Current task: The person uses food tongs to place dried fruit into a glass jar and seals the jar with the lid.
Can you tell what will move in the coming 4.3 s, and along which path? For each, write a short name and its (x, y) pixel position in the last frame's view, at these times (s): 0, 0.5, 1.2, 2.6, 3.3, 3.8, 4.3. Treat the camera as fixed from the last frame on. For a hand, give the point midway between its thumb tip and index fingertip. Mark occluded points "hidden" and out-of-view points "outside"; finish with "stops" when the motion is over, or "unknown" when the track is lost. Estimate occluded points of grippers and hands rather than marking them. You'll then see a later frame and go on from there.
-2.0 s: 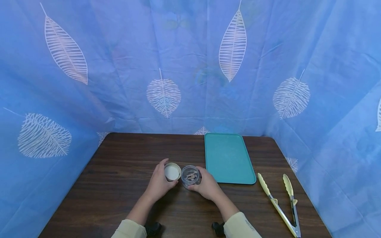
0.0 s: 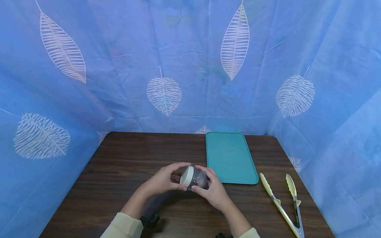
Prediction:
small clear glass jar: (198, 179) (199, 182) (198, 183) (196, 184) (197, 185) (197, 183) (193, 186)
left hand: (193, 176) (193, 181) (193, 177) (192, 181) (192, 183) (192, 181) (193, 180)

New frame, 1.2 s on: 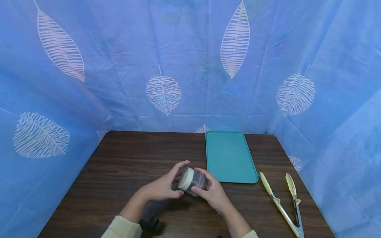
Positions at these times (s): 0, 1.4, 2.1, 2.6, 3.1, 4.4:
small clear glass jar: (197, 182) (196, 183) (196, 184) (196, 182) (192, 185) (193, 189)
left hand: (192, 176) (191, 180) (191, 182) (191, 180) (192, 179) (194, 185)
right hand: (197, 178) (196, 181) (196, 181) (199, 177) (200, 180) (201, 186)

